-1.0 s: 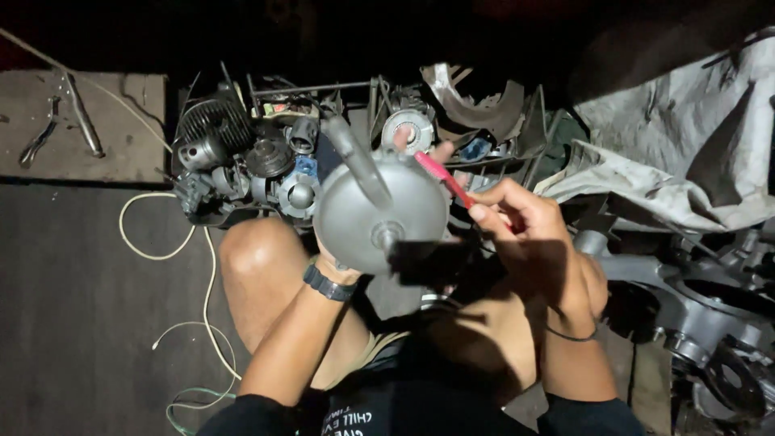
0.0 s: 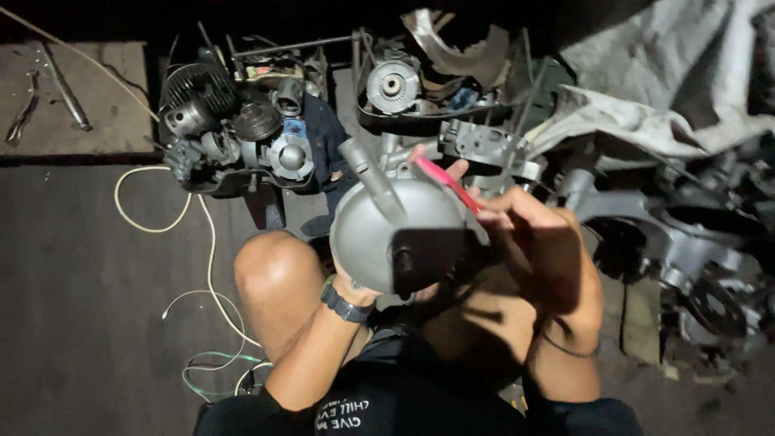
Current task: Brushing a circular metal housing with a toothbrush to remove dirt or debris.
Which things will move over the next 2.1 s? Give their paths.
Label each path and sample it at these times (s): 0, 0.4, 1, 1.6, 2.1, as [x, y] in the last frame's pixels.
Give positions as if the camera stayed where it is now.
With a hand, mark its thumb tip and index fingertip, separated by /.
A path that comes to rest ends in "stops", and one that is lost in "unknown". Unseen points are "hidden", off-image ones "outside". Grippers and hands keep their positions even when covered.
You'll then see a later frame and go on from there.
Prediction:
round gray metal housing with shaft and tube: [400, 234] [403, 268] [430, 309] [440, 323] [433, 312]
pink and red toothbrush: [461, 194] [514, 272] [542, 330] [550, 341] [524, 311]
left hand: [368, 187]/[419, 146] [368, 216]/[428, 183] [403, 276]/[466, 224] [407, 291]/[483, 232] [405, 266]/[469, 228]
right hand: [494, 221]/[485, 221] [535, 298]/[531, 290] [555, 357]/[554, 346] [569, 369]/[571, 357] [553, 338]/[562, 336]

